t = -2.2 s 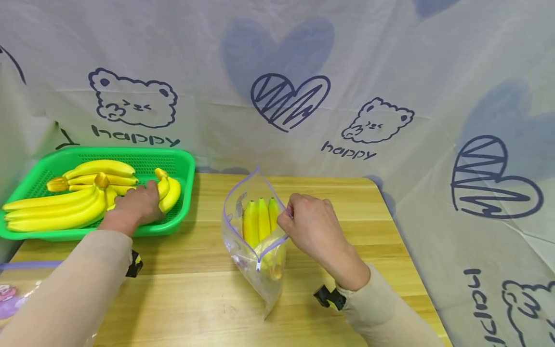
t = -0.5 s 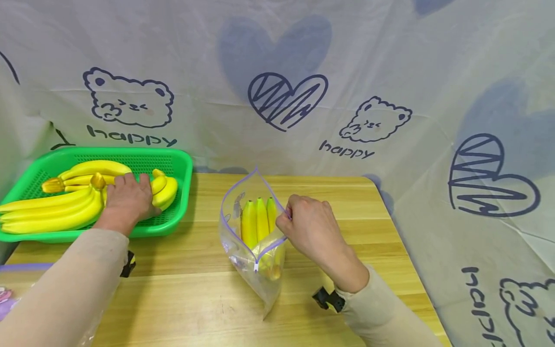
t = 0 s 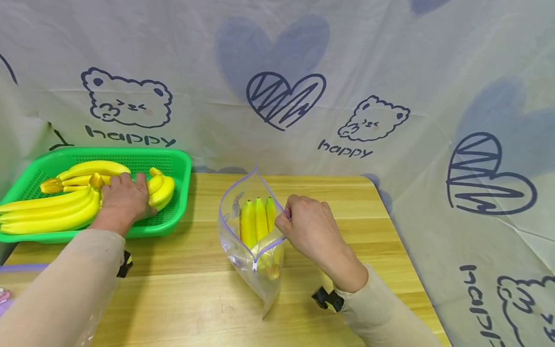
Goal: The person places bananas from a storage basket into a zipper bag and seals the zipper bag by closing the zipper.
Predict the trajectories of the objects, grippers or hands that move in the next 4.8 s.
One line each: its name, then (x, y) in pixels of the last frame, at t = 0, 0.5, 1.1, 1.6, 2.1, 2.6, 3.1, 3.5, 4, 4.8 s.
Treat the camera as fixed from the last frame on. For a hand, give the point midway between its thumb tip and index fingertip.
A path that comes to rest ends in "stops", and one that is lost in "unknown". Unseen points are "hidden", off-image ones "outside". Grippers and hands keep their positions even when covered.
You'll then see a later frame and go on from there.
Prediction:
yellow banana bunch: (153, 194) (151, 182) (172, 178) (210, 185) (238, 189) (234, 226) (237, 225) (232, 224) (231, 241) (236, 237)
clear printed zipper bag: (253, 241) (252, 241) (254, 240) (251, 242) (252, 253) (257, 259) (254, 258) (248, 260) (251, 265) (249, 267)
yellow banana bunch with green tips: (259, 227) (259, 227) (259, 227) (259, 227) (259, 227) (259, 227) (267, 260) (259, 265) (264, 272) (259, 279)
left hand: (153, 196) (152, 187) (165, 189) (204, 190) (230, 192) (227, 227) (232, 220) (233, 206) (233, 220) (233, 190)
right hand: (289, 217) (288, 217) (288, 216) (284, 216) (282, 217) (281, 220) (273, 229) (267, 239) (266, 239) (263, 243)

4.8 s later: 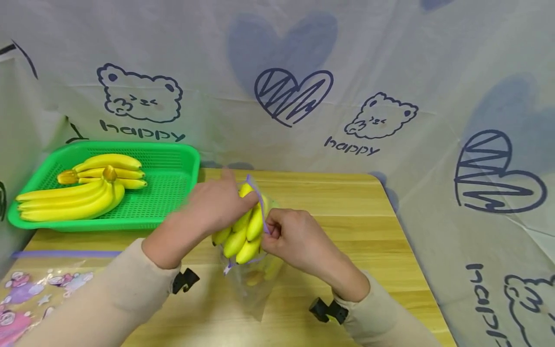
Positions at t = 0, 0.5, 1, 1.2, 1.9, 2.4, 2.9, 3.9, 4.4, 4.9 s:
yellow banana bunch: (243, 229) (251, 227) (251, 231) (250, 234) (259, 221) (261, 221) (260, 233) (260, 226) (258, 227) (257, 222)
clear printed zipper bag: (255, 258) (253, 251) (255, 250) (253, 250) (261, 247) (260, 243) (251, 243) (259, 240) stops
left hand: (240, 184) (249, 194) (256, 203) (256, 202) (248, 201) (219, 216) (240, 207) (247, 208) (250, 215) (244, 199)
right hand: (268, 235) (275, 225) (277, 225) (275, 226) (285, 217) (288, 219) (287, 232) (287, 212) stops

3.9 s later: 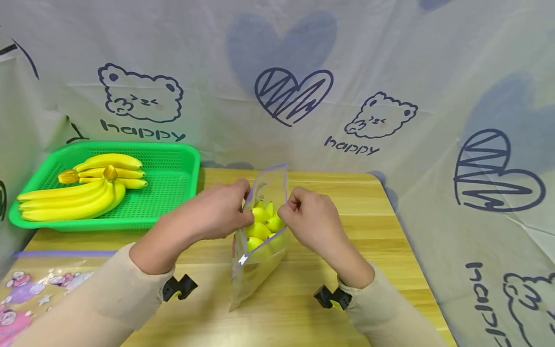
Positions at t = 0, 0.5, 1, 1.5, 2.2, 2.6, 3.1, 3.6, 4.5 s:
yellow banana bunch: (261, 226) (258, 226) (258, 222) (254, 227) (263, 218) (265, 218) (265, 218) (270, 223) (271, 213)
clear printed zipper bag: (259, 239) (255, 238) (256, 237) (251, 244) (260, 232) (260, 230) (261, 229) (263, 229) (266, 215)
yellow banana bunch with green tips: hidden hidden hidden hidden hidden hidden hidden (272, 246) (278, 236)
left hand: (248, 207) (250, 215) (244, 198) (243, 203) (250, 190) (248, 191) (244, 221) (237, 215) (213, 199)
right hand: (288, 211) (286, 213) (289, 209) (281, 218) (283, 206) (283, 204) (282, 197) (309, 181) (324, 185)

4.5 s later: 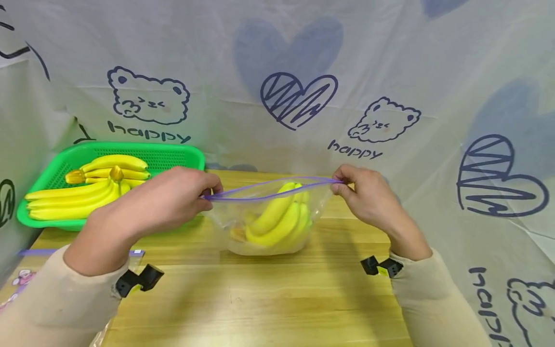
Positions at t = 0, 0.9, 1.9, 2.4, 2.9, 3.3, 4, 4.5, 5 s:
yellow banana bunch: (276, 215) (274, 219) (280, 224) (269, 234) (267, 235) (261, 235) (259, 236) (256, 234) (259, 230)
clear printed zipper bag: (271, 217) (271, 221) (274, 224) (270, 230) (265, 231) (257, 230) (258, 231) (256, 230) (256, 227)
yellow banana bunch with green tips: (283, 237) (281, 242) (287, 248) hidden hidden hidden hidden hidden hidden
left hand: (219, 200) (216, 193) (216, 196) (217, 193) (210, 194) (201, 195) (209, 198) (205, 201) (201, 203)
right hand: (328, 187) (332, 198) (328, 196) (242, 190) (217, 195) (229, 193) (229, 196) (234, 197) (251, 193)

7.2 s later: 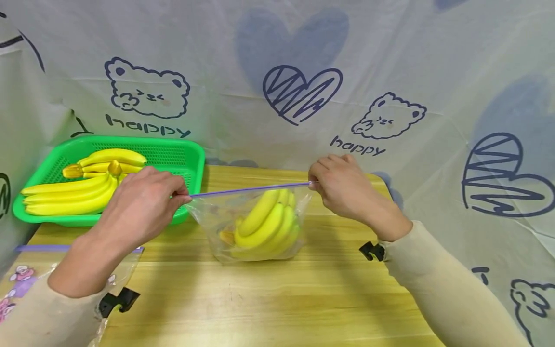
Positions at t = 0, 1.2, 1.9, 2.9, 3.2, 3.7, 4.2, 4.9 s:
yellow banana bunch: (262, 219) (262, 191) (261, 208) (254, 192) (253, 191) (252, 186) stops
clear printed zipper bag: (254, 222) (257, 195) (257, 213) (250, 195) (249, 196) (248, 190) stops
left hand: (190, 201) (205, 212) (222, 243) (233, 224) (231, 221) (229, 216) (226, 218) (193, 231)
right hand: (307, 183) (307, 205) (289, 240) (278, 217) (275, 213) (274, 207) (274, 207) (269, 201)

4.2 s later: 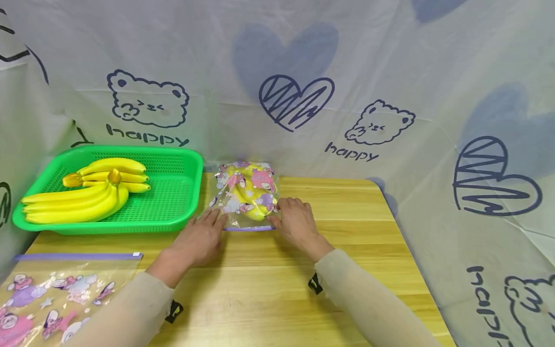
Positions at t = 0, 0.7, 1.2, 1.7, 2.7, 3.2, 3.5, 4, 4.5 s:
clear printed zipper bag: (58, 302) (58, 302) (58, 302) (67, 300) (131, 301) (163, 296) (184, 291) (198, 294) (217, 301)
left hand: (224, 223) (192, 235) (133, 253) (147, 270) (222, 292) (241, 298) (245, 293) (220, 285) (237, 294)
right hand: (272, 212) (266, 206) (263, 208) (264, 207) (266, 206) (263, 210) (264, 214) (241, 257) (250, 265)

